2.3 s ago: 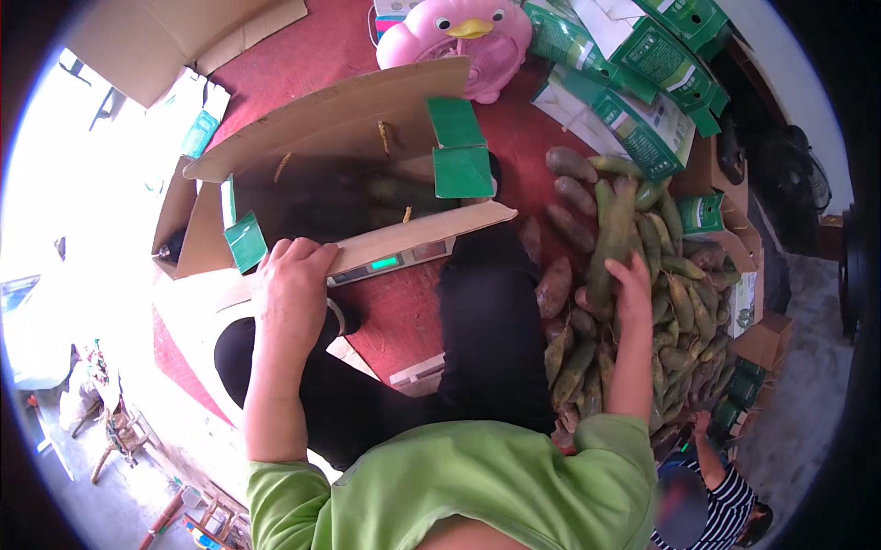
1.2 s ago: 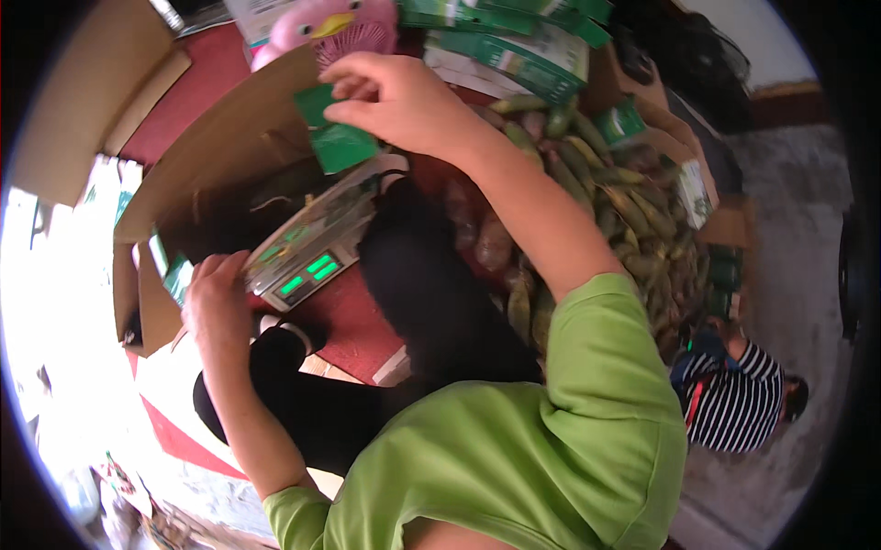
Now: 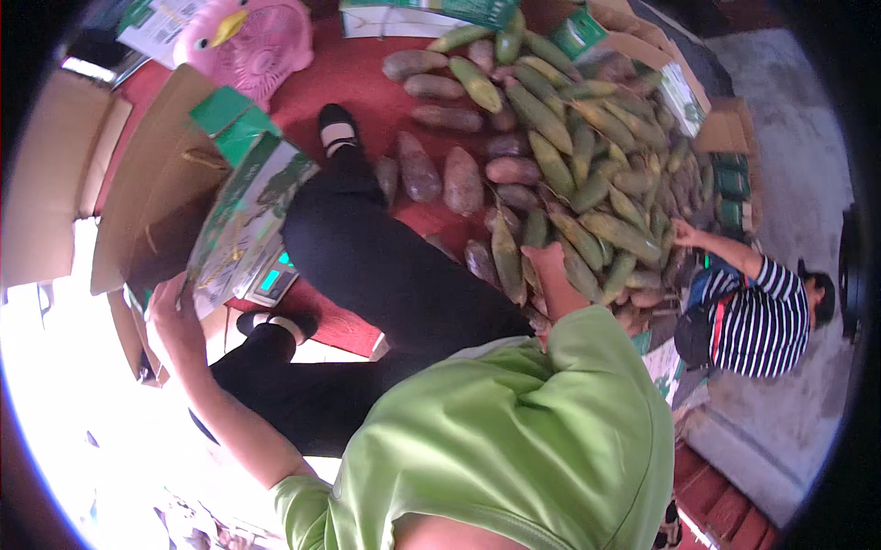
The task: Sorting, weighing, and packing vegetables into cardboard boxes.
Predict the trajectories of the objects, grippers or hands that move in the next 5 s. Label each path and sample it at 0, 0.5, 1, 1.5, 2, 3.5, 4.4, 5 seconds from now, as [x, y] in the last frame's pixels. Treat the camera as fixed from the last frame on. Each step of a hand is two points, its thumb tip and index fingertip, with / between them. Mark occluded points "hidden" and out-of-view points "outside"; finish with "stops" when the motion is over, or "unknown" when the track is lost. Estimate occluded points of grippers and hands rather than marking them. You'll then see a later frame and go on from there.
green and white cardboard box: [200, 206] [185, 223] [181, 213] [182, 214] [192, 202] [195, 209] [182, 225] [200, 203]
thick green radish: [578, 272] [560, 262] [308, 78] [203, 244] hidden hidden hidden hidden
long green radish: [619, 235] [619, 235] [619, 235] [619, 235] [619, 235] [616, 237] [205, 66] hidden
left hand: [183, 289]/[182, 274] [201, 298]/[202, 280] [201, 291]/[205, 273] [201, 288]/[202, 274] [188, 285]/[187, 273] [190, 292]/[193, 278] [199, 282]/[203, 273] [187, 288]/[187, 272]
right hand: [524, 248]/[551, 247] [528, 236]/[540, 242] [333, 112]/[327, 63] [189, 262]/[173, 218] [421, 168]/[421, 156] [563, 242]/[559, 225] [235, 55]/outside [417, 158]/[422, 149]

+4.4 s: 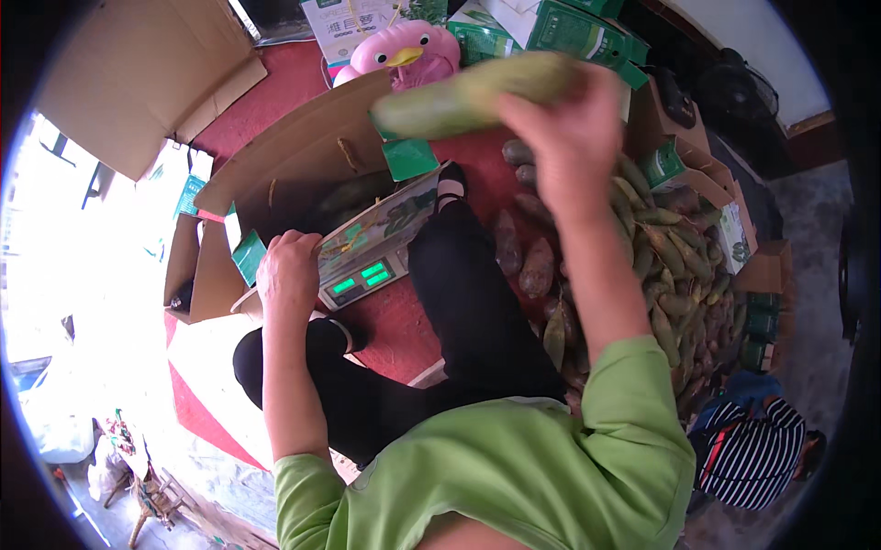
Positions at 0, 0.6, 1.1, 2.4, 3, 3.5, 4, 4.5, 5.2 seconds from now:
green and white cardboard box: [324, 192] [340, 184] [337, 185] [331, 189] [324, 206] [319, 209] [330, 199] [337, 198] [321, 196]
large green radish: [615, 337] [615, 337] [615, 337] [615, 337] [615, 337] [615, 337] [611, 334] [618, 331] [617, 272]
left hand: [315, 245]/[319, 241] [298, 245]/[304, 232] [310, 244]/[316, 233] [309, 253]/[306, 249] [292, 253]/[284, 238] [274, 260]/[268, 232] [277, 250]/[272, 224] [300, 249]/[291, 228] [304, 258]/[304, 246]
right hand: [501, 105]/[546, 69] [523, 230]/[528, 225] [569, 311]/[575, 309] [545, 285]/[544, 291] [531, 310]/[530, 313] [525, 320]/[529, 316] [579, 307]/[586, 298] [593, 328]/[599, 307] [612, 259]/[625, 246]

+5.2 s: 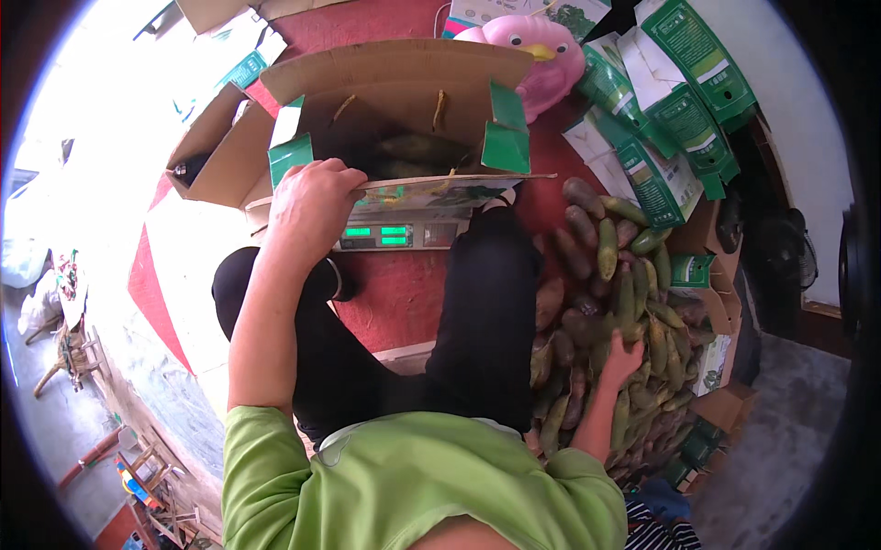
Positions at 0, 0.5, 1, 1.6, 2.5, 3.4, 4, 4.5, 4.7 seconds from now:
green and white cardboard box: [399, 137] [400, 138] [394, 136] [388, 142] [423, 153] [427, 154] [406, 141] [400, 142] [410, 141]
large green radish: [615, 346] [623, 119] [453, 103] [419, 154] [419, 154] [419, 154] [419, 154] [419, 154] hidden
yellowish green radish: hidden hidden hidden hidden hidden hidden [622, 366] [515, 86] [414, 154]
left hand: [354, 193]/[359, 180] [356, 195]/[361, 182] [361, 188]/[363, 179] [356, 183]/[360, 169] [332, 160]/[339, 138] [382, 173]/[373, 146] [374, 187]/[377, 177] [380, 188]/[383, 176] [368, 182]/[373, 169]
right hand: [616, 333]/[631, 327] [669, 143]/[697, 115] [444, 106]/[465, 58] [437, 125]/[457, 74] [548, 359]/[552, 357] [566, 393]/[576, 386] [630, 343]/[625, 340] [625, 98]/[591, 76] [583, 152]/[579, 135]

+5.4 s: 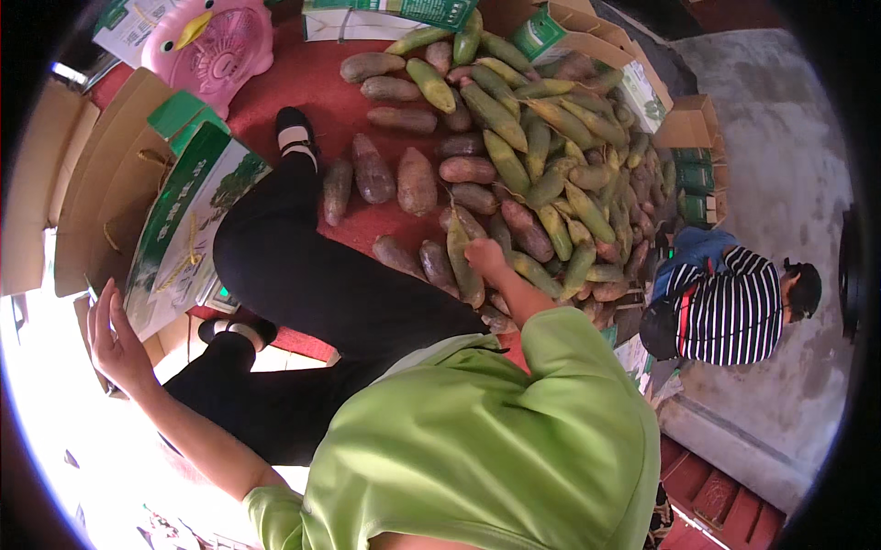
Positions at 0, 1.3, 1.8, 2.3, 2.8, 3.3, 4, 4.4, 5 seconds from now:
green and white cardboard box: [158, 206] [149, 218] [146, 218] [144, 230] [146, 237] [154, 212] [154, 212] [154, 212] [147, 242]
tapered green radish: [537, 275] [542, 207] [413, 68] [120, 163] [166, 196] stops
slender olive-green radish: [464, 261] [464, 261] [464, 261] [464, 261] [464, 261] [464, 261] [464, 261] [464, 261] [453, 235]
left hand: [111, 300]/[109, 285] [146, 304]/[137, 299] [141, 308]/[134, 300] [148, 303]/[140, 297] [147, 301]/[138, 297] [128, 305]/[119, 293] [107, 311]/[103, 296] [102, 325]/[99, 308] [120, 304]/[111, 299]
right hand: [468, 256]/[470, 254] [527, 187]/[527, 186] outside unknown

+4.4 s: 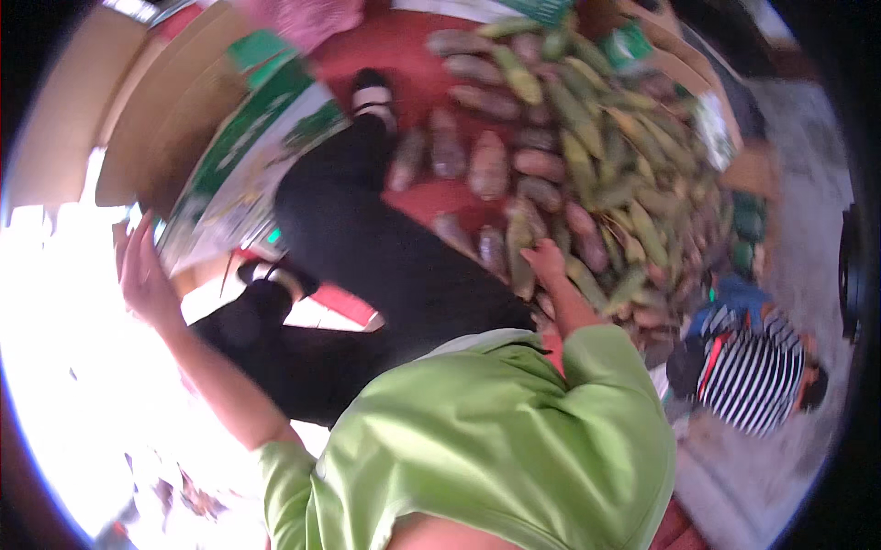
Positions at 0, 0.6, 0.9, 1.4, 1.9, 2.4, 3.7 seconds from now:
green and white cardboard box: [220, 144] [207, 167] [195, 172] [169, 182] [183, 161] [186, 169] [266, 436]
slender olive-green radish: [520, 253] [516, 225] [501, 203] [496, 218] [496, 218] hidden hidden
left hand: [139, 243]/[139, 225] [164, 223]/[156, 217] [163, 229]/[155, 222] [126, 257]/[126, 248] [141, 254]/[155, 241] [156, 233]/[171, 221] [305, 474]/[305, 464]
right hand: [519, 252]/[529, 245] [516, 245]/[542, 220] [513, 210]/[534, 180] [526, 175]/[538, 151] [364, 22]/[364, 22] [319, 12]/[316, 15] [215, 344]/[211, 323]

